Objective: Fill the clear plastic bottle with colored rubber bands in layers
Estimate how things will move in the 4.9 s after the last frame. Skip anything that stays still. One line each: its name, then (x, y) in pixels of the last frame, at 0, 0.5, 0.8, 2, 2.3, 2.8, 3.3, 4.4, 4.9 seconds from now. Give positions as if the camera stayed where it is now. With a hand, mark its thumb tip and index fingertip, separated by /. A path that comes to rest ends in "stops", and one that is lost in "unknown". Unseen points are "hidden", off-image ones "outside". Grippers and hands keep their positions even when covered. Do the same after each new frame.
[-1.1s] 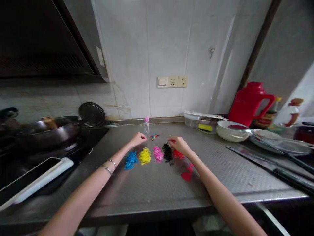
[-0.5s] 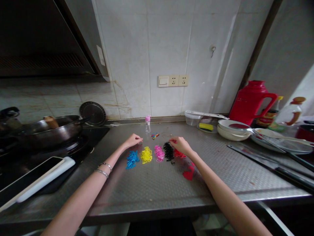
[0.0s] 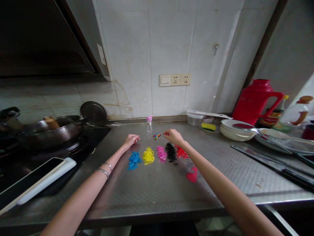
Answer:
left hand: (139, 136)/(140, 140) (138, 136)/(139, 141) (139, 137)/(139, 141) (150, 138)/(153, 133) (158, 136)/(162, 135) (159, 136)/(160, 136) (147, 141)/(148, 142) (138, 132)/(140, 137) (138, 132)/(140, 138)
right hand: (166, 136)/(163, 135) (162, 135)/(160, 135) (161, 135)/(160, 135) (164, 136)/(163, 137) (165, 137)/(163, 137) (175, 137)/(173, 138) (190, 142)/(187, 144) (162, 139)/(157, 136) (160, 138)/(155, 137)

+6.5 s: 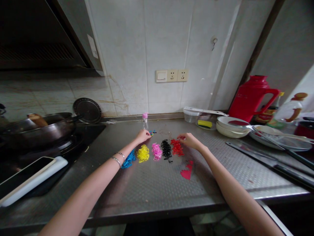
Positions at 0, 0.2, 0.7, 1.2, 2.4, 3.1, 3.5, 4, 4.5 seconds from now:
left hand: (151, 137)/(151, 137) (151, 136)/(151, 136) (159, 138)/(160, 138) (156, 135)/(156, 137) (137, 132)/(138, 137) stops
right hand: (181, 140)/(177, 139) (181, 140)/(177, 140) (180, 141)/(177, 141) (181, 140)/(178, 140) (159, 131)/(155, 130) (159, 131)/(156, 130) (157, 132)/(154, 131) (159, 131)/(154, 129) (167, 138)/(162, 136)

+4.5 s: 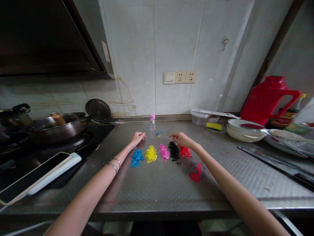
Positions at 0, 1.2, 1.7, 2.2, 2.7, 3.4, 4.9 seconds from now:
left hand: (145, 133)/(145, 138) (159, 134)/(160, 136) (139, 142)/(140, 142) (139, 138)/(138, 140) (137, 133)/(137, 138) (136, 134)/(136, 139) (146, 135)/(147, 136)
right hand: (175, 140)/(169, 137) (178, 139)/(173, 138) (178, 139)/(174, 138) (178, 139)/(173, 137) (174, 139)/(170, 138) (160, 136)/(158, 132) (201, 147)/(197, 145)

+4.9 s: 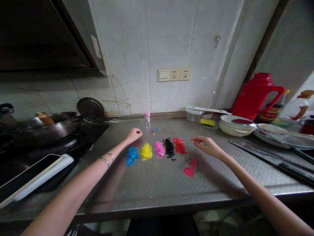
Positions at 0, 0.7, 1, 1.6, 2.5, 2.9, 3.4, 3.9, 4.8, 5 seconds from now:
yellow rubber band: (154, 134) (153, 134) (152, 134) (144, 145) hidden hidden hidden hidden hidden hidden
left hand: (141, 133)/(142, 135) (154, 135)/(155, 136) (150, 135)/(150, 136) (144, 145)/(144, 146) (139, 130)/(138, 134) (138, 130)/(137, 134) (137, 129)/(137, 134) (137, 129)/(136, 134) (151, 132)/(150, 133) (153, 132)/(153, 133)
right hand: (195, 143)/(191, 141) (197, 148)/(192, 147) (198, 147)/(193, 147) (193, 147)/(189, 147) (163, 130)/(160, 129) (159, 130)/(155, 128) (158, 130)/(155, 126) (140, 140)/(135, 139) (172, 137)/(167, 135) (176, 140)/(170, 138)

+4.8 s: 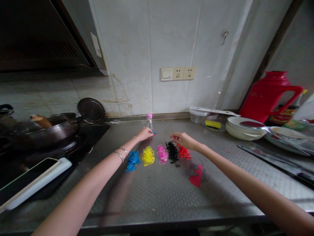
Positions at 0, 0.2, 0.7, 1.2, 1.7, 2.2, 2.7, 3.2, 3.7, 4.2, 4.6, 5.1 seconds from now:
blue rubber band: (155, 132) (155, 133) (149, 131) (131, 155) hidden hidden hidden hidden hidden hidden hidden hidden
left hand: (153, 135)/(153, 135) (155, 135)/(155, 136) (148, 132)/(149, 133) (129, 155)/(131, 156) (127, 154)/(129, 155) (133, 140)/(132, 144) (130, 135)/(130, 140) (133, 137)/(132, 141) (152, 135)/(153, 135) (154, 133)/(155, 135) (153, 133)/(154, 135) (166, 134)/(167, 135)
right hand: (176, 141)/(170, 138) (180, 143)/(174, 141) (178, 138)/(173, 137) (162, 132)/(159, 131) (158, 133)/(157, 134) (156, 133)/(154, 133) (137, 154)/(134, 155) (150, 147)/(147, 146) (186, 143)/(184, 143) (191, 142)/(189, 143) (194, 143)/(191, 143) (197, 141)/(195, 141)

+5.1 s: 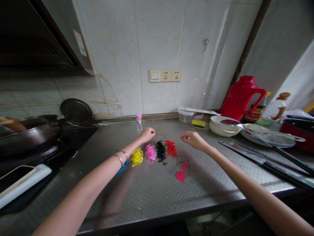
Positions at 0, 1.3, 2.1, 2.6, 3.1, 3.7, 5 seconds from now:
clear plastic bottle with pink cap: (139, 123) (139, 123) (139, 123) (139, 123) (139, 123) (139, 123) (140, 130)
red rubber band: hidden (146, 136) (146, 136) (145, 135) (164, 137) hidden hidden
left hand: (154, 134)/(156, 135) (129, 132)/(130, 136) (128, 132)/(129, 136) (128, 132)/(129, 136) (128, 132)/(129, 136) (130, 131)/(130, 131) (143, 131)/(140, 132)
right hand: (183, 139)/(181, 139) (149, 134)/(145, 134) (150, 133)/(147, 133) (147, 135)/(145, 134) (168, 136)/(165, 136) (165, 131)/(162, 132) (138, 123)/(144, 121)

